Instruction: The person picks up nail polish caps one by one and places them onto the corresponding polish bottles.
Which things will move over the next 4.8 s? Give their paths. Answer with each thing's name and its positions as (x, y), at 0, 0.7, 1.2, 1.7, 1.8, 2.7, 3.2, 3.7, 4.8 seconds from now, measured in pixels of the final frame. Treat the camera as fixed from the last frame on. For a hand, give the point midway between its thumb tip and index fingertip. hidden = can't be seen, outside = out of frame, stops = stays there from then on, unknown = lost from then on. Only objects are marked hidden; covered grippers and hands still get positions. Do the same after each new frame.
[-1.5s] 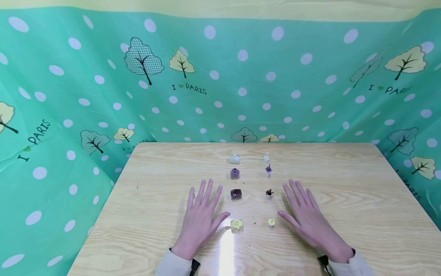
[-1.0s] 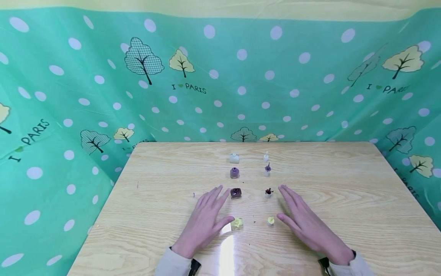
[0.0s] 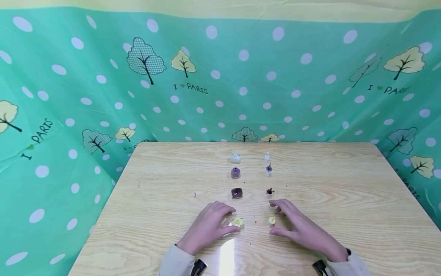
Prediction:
yellow nail polish bottle: (238, 223) (238, 223) (237, 222) (236, 220) (235, 220) (230, 212) (230, 208) (234, 209) (237, 210)
white cap with yellow brush: (272, 222) (272, 222) (272, 221) (272, 218) (272, 218) (271, 211) (266, 206) (264, 206) (256, 208)
left hand: (235, 223) (236, 227) (235, 225) (234, 224) (234, 223) (230, 215) (231, 211) (236, 212) (239, 214)
right hand: (268, 216) (267, 224) (266, 224) (268, 223) (267, 221) (265, 216) (261, 209) (258, 210) (251, 212)

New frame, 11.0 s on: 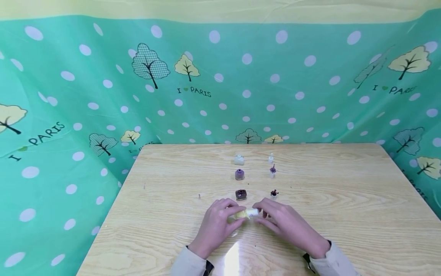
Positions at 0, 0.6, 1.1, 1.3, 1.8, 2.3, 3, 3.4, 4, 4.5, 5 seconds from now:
yellow nail polish bottle: (241, 214) (242, 215) (241, 215) (241, 215) (241, 215) (240, 216) (241, 215) (245, 219) (245, 223) stops
white cap with yellow brush: (253, 212) (254, 215) (253, 215) (253, 213) (252, 215) (251, 217) (251, 212) (248, 215) (247, 219) stops
left hand: (244, 217) (243, 218) (243, 218) (243, 218) (243, 218) (242, 220) (243, 218) (241, 221) (240, 225) (241, 226) (231, 219)
right hand: (253, 217) (253, 222) (252, 218) (252, 218) (252, 217) (254, 217) (253, 220) (256, 222) (258, 223) (258, 222) (267, 209)

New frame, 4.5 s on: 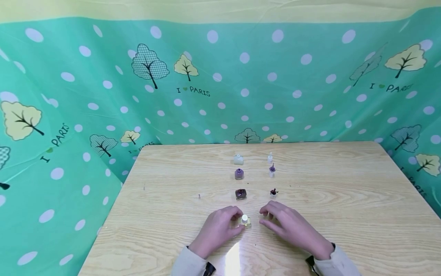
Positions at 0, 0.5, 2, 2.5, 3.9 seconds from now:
left hand: (241, 225) (231, 218) (236, 194) (236, 197) (234, 194)
right hand: (258, 220) (266, 207) (273, 196) (270, 197) (268, 192)

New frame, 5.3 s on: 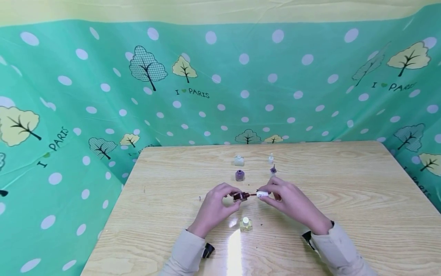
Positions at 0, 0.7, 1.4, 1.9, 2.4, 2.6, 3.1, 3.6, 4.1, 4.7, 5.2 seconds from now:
white cap with dark red brush: (263, 194) (257, 196) stops
right hand: (258, 197) (251, 200) (249, 203) (253, 203) stops

